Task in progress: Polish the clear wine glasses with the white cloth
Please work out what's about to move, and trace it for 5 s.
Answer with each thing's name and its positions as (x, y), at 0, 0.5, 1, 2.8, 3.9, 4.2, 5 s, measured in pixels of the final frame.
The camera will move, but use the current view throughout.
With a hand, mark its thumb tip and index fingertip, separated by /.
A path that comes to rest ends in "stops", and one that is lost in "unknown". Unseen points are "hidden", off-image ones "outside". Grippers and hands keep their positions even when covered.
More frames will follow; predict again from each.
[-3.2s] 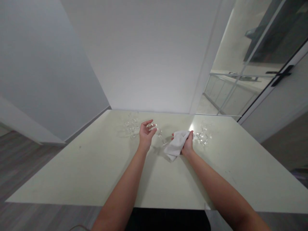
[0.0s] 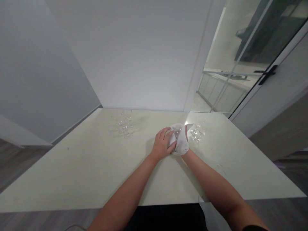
white cloth: (180, 141) (176, 143) (171, 145) (177, 142) (173, 149) (176, 147) (173, 149)
clear wine glass: (176, 135) (170, 140) (165, 138) (171, 137) (167, 137) (167, 137) (161, 140)
left hand: (176, 144)/(175, 132) (172, 141)/(170, 131) (162, 132)/(163, 129) (173, 140)/(169, 127) (165, 140)/(173, 133) (170, 143)/(171, 132) (170, 143)/(165, 137)
right hand: (183, 127)/(172, 128) (170, 131)/(168, 131) (169, 131)/(163, 136) (177, 127)/(170, 130) (167, 137)/(169, 134) (170, 138)/(172, 137) (166, 142)/(169, 142)

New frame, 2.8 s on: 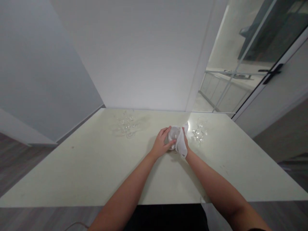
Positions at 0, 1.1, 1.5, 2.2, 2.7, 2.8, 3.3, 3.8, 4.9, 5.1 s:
white cloth: (180, 142) (175, 149) (178, 148) (175, 149) (175, 152) (175, 152) (175, 150) (167, 147) (169, 149) (169, 145)
clear wine glass: (173, 137) (169, 137) (169, 137) (163, 140) (163, 141) (162, 141) (161, 140) (162, 132) (159, 131) (155, 131)
left hand: (175, 140)/(172, 127) (167, 140)/(175, 133) (172, 143)/(173, 132) (172, 143)/(167, 137) (171, 141)/(165, 140) (170, 141)/(165, 139) (167, 137)/(164, 137) (169, 134)/(164, 129) (162, 129)/(160, 127) (155, 126)/(155, 125)
right hand: (179, 127)/(172, 130) (169, 137)/(171, 134) (172, 138)/(174, 137) (168, 142)/(171, 142) (168, 142)/(171, 142) (167, 143)/(170, 142) (168, 138)/(167, 139) (169, 137)/(166, 135) (167, 136)/(165, 137) (170, 131)/(168, 133)

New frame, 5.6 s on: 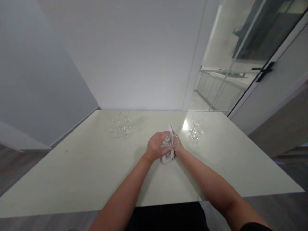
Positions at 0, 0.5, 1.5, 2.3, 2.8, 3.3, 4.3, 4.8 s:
white cloth: (162, 146) (158, 148) (162, 152) (162, 151) (161, 149) (167, 146) (171, 141) (167, 145)
clear wine glass: (169, 141) (204, 135) (203, 139) stops
clear wine glass: (123, 130) (123, 130) (123, 130) (123, 130) (123, 130) (120, 129) (165, 141) (161, 139)
left hand: (173, 146)/(169, 134) (210, 146)/(202, 132) (217, 161)/(204, 153) (218, 158)/(205, 151) (207, 156)/(200, 144) (128, 126)/(111, 123) (164, 145)/(165, 133) (163, 144)/(162, 132)

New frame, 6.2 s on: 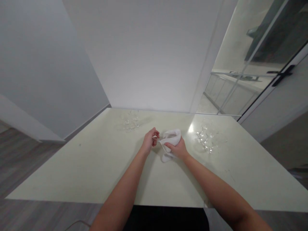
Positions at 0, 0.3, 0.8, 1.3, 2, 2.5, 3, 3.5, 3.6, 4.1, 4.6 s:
white cloth: (170, 142) (172, 142) (173, 147) (171, 147) (174, 142) (174, 141) (176, 141) (167, 148) (167, 152) (171, 152) (171, 153)
clear wine glass: (163, 138) (164, 137) (166, 139) (166, 138) (168, 141) (169, 141) (168, 139) (166, 138) (166, 140) (167, 138) (166, 137)
left hand: (156, 130)/(158, 135) (163, 135)/(161, 139) (168, 138)/(164, 139) (168, 138)/(164, 139) (169, 138)/(167, 144) (173, 142)/(169, 146) (166, 137)/(165, 139) (169, 139)/(165, 134) (168, 139)/(166, 133) (169, 140)/(168, 132) (169, 139)/(167, 131)
right hand: (166, 143)/(170, 135) (167, 142)/(171, 136) (172, 136)/(173, 136) (175, 134)/(175, 134) (177, 134)/(176, 132) (176, 134)/(174, 134) (174, 135)/(173, 134) (163, 147)/(163, 138) (164, 150)/(162, 143) stops

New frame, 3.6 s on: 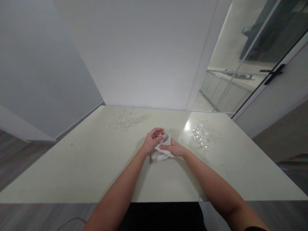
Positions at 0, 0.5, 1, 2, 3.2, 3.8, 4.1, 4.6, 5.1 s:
white cloth: (164, 150) (167, 149) (167, 150) (163, 147) (167, 143) (169, 137) (166, 139) (176, 142) (174, 142)
clear wine glass: (163, 137) (163, 135) (162, 134) (161, 136) (161, 132) (154, 129) (158, 135) (164, 138) (163, 138)
left hand: (164, 137)/(163, 131) (165, 137)/(164, 130) (165, 137)/(163, 128) (166, 137)/(163, 130) (165, 138)/(160, 123) (159, 132)/(153, 119) (163, 139)/(164, 125) (170, 147)/(173, 135) (170, 142)/(166, 133)
right hand: (160, 147)/(158, 141) (161, 146)/(159, 140) (161, 146)/(159, 142) (159, 144)/(158, 138) (174, 129)/(163, 131) (180, 126)/(171, 126) (169, 134)/(167, 128) (166, 139)/(166, 137) unknown

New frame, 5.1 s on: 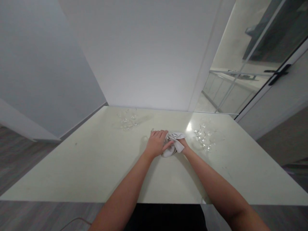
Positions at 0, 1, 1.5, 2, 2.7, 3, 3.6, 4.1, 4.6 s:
white cloth: (176, 143) (174, 145) (175, 144) (174, 145) (171, 147) (170, 147) (167, 147) stops
clear wine glass: (165, 139) (162, 142) (164, 143) (163, 142) (161, 141) (157, 132) (165, 134) (163, 135) (160, 132)
left hand: (172, 143)/(169, 133) (171, 142)/(165, 140) (173, 147)/(167, 140) (173, 145)/(166, 141) (170, 142)/(164, 138) (163, 131)/(158, 129) (164, 132)/(166, 129) (167, 136)/(164, 129) (162, 131)/(160, 126)

